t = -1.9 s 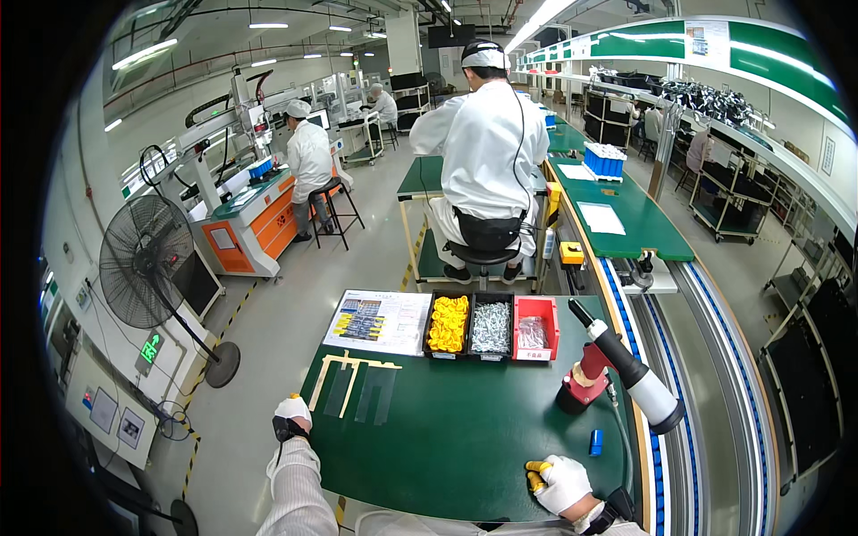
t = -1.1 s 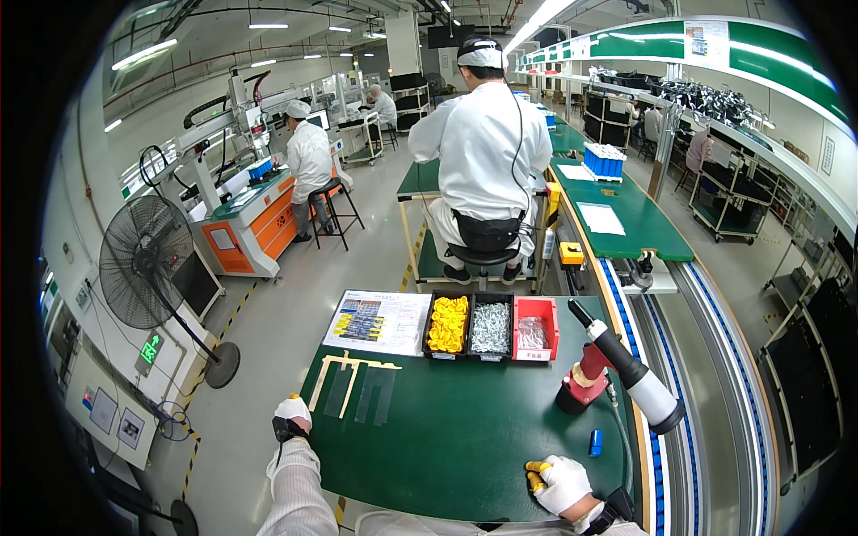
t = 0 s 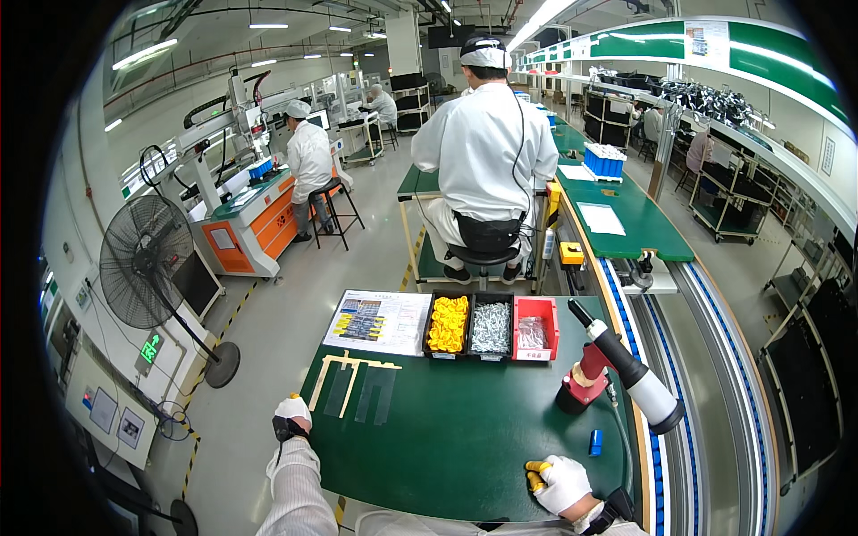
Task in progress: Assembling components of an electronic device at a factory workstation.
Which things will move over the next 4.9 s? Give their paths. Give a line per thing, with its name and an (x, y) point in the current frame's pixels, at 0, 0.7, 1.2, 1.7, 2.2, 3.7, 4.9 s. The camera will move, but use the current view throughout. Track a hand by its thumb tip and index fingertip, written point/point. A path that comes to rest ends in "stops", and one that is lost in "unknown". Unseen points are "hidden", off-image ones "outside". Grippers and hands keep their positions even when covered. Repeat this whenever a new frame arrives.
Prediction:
left hand: (297, 402)/(295, 407) (298, 402)/(296, 407) (298, 401)/(296, 407) (298, 401)/(296, 406) (293, 400)/(292, 407) (498, 515)/(513, 492) (519, 520)/(520, 493)

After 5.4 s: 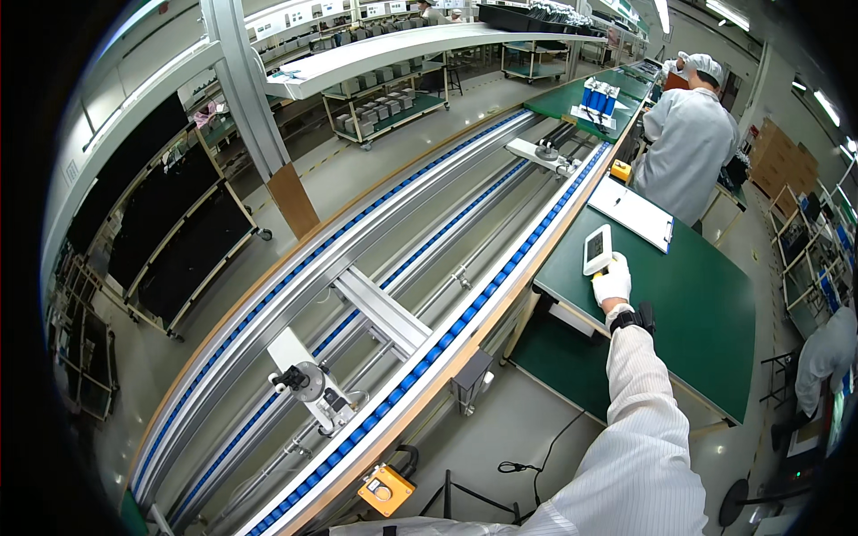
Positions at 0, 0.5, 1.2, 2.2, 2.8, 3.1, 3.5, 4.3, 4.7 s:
white digital thermo-hygrometer: (597, 249) (614, 256) (586, 251) (591, 234) (591, 234) (591, 234) hidden hidden hidden
right hand: (601, 268)/(609, 254) (632, 276)/(636, 266) (584, 272)/(588, 263) (565, 254)/(569, 237) (495, 264)/(495, 252) (265, 467)/(250, 465) outside outside outside

